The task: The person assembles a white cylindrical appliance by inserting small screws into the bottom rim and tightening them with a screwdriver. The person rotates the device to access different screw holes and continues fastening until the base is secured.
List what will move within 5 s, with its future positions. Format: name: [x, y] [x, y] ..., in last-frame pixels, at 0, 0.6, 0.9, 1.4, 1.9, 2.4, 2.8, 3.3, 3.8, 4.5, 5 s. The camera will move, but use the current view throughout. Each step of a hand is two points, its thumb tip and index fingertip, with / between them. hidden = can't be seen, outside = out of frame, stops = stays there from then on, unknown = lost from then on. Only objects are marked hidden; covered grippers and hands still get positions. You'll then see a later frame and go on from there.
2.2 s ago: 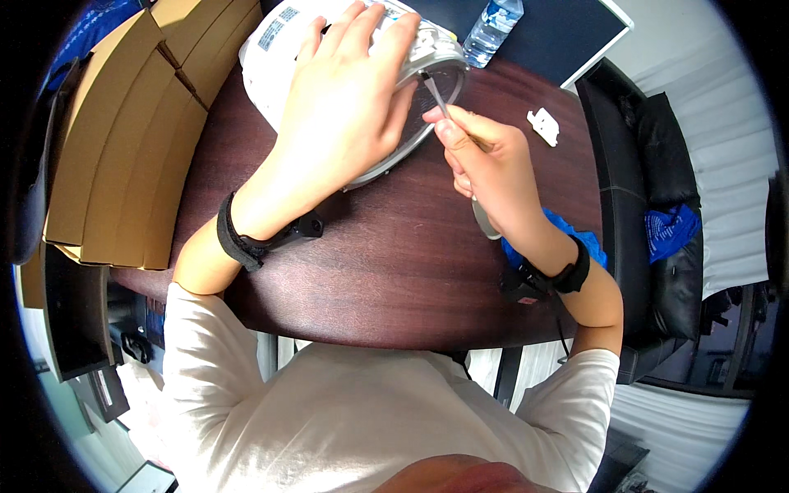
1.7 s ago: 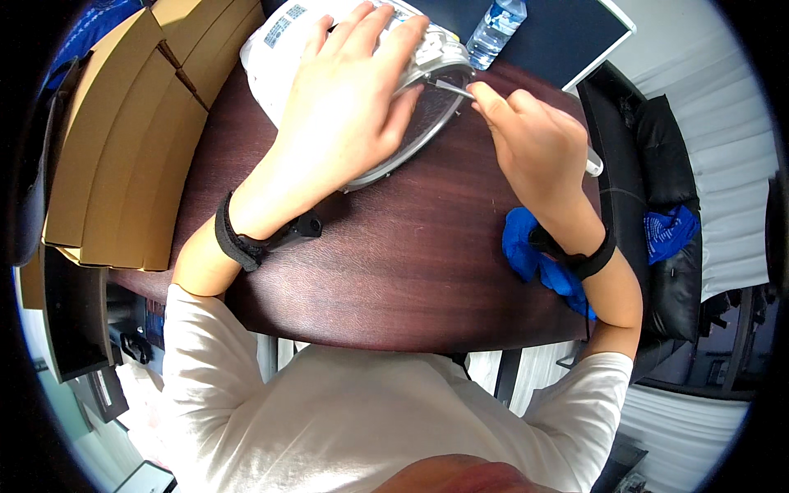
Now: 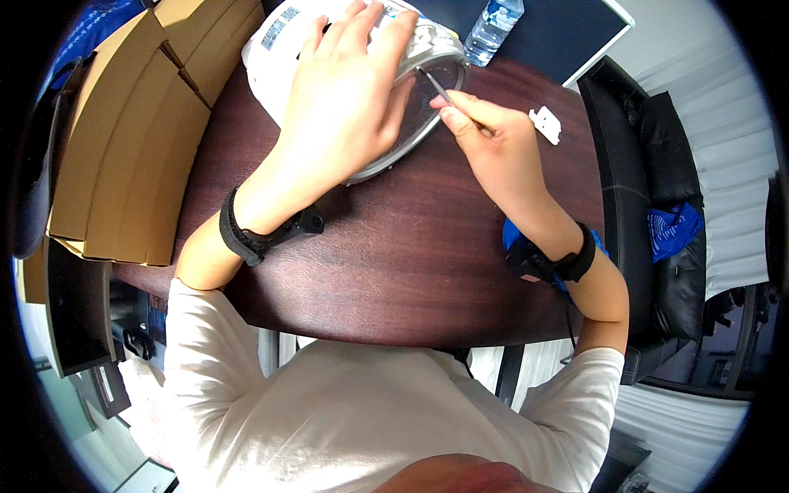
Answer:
screwdriver with gray and white handle: [476, 123] [519, 117] [518, 109] [527, 102] [515, 105] [516, 105] [507, 108] [524, 101] [522, 104] [534, 98] [520, 104]
left hand: [403, 74]/[421, 10] [405, 73]/[421, 9] [405, 74]/[423, 10] [403, 73]/[424, 9] [403, 70]/[421, 8] [406, 71]/[427, 7] [409, 68]/[425, 5] [440, 72]/[450, 20] [426, 75]/[439, 59] [419, 74]/[435, 2] [392, 75]/[425, 7]
right hand: [442, 109]/[438, 101] [476, 104]/[472, 82] [485, 103]/[467, 77] [482, 95]/[464, 72] [461, 91]/[464, 78] [454, 84]/[489, 98] [451, 86]/[479, 103] [461, 87]/[491, 90] [480, 92]/[501, 93] [506, 96]/[547, 108] [495, 102]/[538, 127]

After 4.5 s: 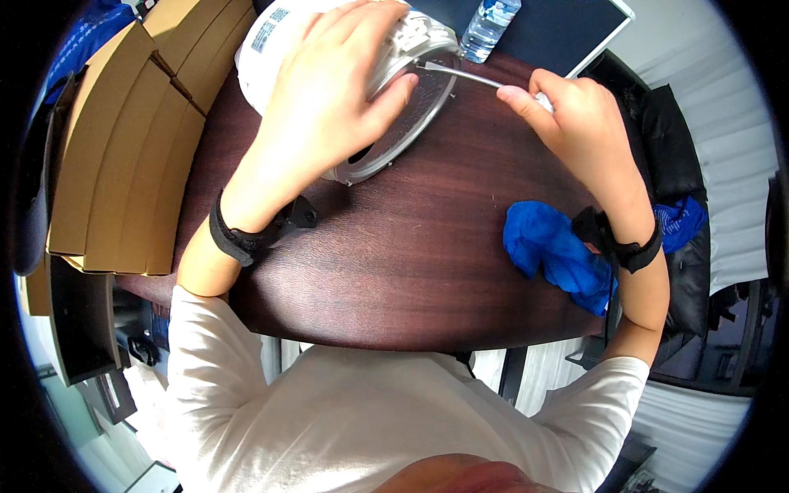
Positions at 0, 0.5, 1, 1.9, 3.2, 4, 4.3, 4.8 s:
screwdriver with gray and white handle: [530, 97] [515, 104] [489, 135] [511, 113] [528, 95] [522, 98] [528, 93] [526, 100]
left hand: [406, 77]/outside [379, 79]/[410, 6] [389, 85]/[406, 2] [372, 82]/[406, 7] [375, 81]/[406, 4] [377, 78]/[403, 2] [386, 73]/[408, 2] [384, 71]/outside
right hand: [500, 97]/[544, 108] [488, 103]/[535, 127] [471, 107]/[507, 166] [483, 112]/[531, 124] [495, 97]/[551, 100] [488, 98]/[541, 109] [495, 95]/[547, 101] [489, 101]/[541, 114]

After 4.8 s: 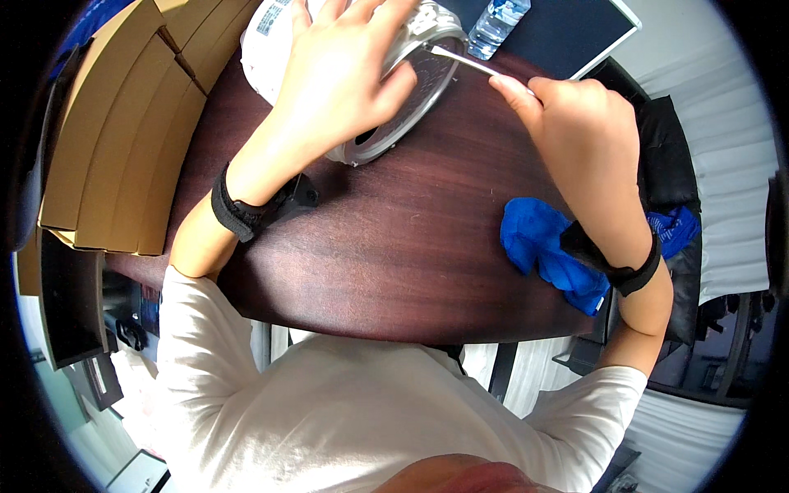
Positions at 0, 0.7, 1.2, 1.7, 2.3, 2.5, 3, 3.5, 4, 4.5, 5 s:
white cylindrical appliance: [353, 55] [350, 52] [346, 48] [346, 51] [348, 48] [348, 46] [355, 52] [342, 61] [327, 63] [292, 74] [289, 73]
screwdriver with gray and white handle: [533, 95] [522, 97] [486, 109] [476, 116] [465, 131] [456, 136] [515, 127] [509, 128] [504, 133] [449, 129] [435, 121]
left hand: [395, 57]/outside [389, 56]/outside [389, 58]/outside [374, 60]/outside [374, 60]/outside [373, 62]/outside [346, 75]/outside [334, 91]/[359, 19] [300, 105]/[333, 25] [290, 85]/[347, 18] [298, 79]/[357, 16]
right hand: [497, 93]/[546, 110] [486, 85]/[522, 116] [471, 84]/[501, 149] [462, 85]/[491, 154] [453, 92]/[478, 162] [450, 98]/[473, 170] [501, 106]/[518, 161] [491, 115]/[515, 158] [480, 118]/[502, 162] [416, 115]/[455, 155] [401, 109]/[446, 148]

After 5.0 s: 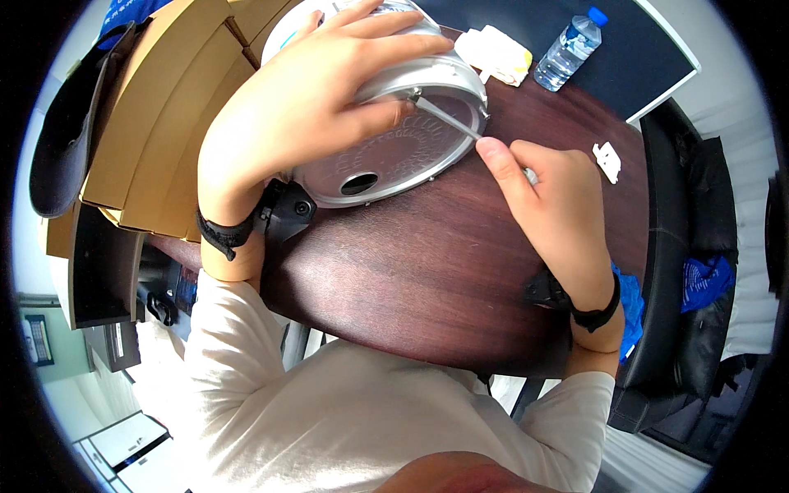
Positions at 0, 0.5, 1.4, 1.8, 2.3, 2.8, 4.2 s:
screwdriver with gray and white handle: [510, 160] [519, 161] [488, 174] [502, 186] [531, 148] [533, 147] [537, 145]
left hand: [380, 99]/[445, 42] [389, 94]/[450, 39] [411, 87]/[452, 26] [409, 89]/[451, 27] unknown
right hand: [481, 145]/[516, 187] [492, 147]/[528, 191] [484, 139]/[498, 220] [486, 161]/[506, 226] [503, 135]/[536, 173] [504, 132]/[535, 174] [507, 128]/[535, 169]

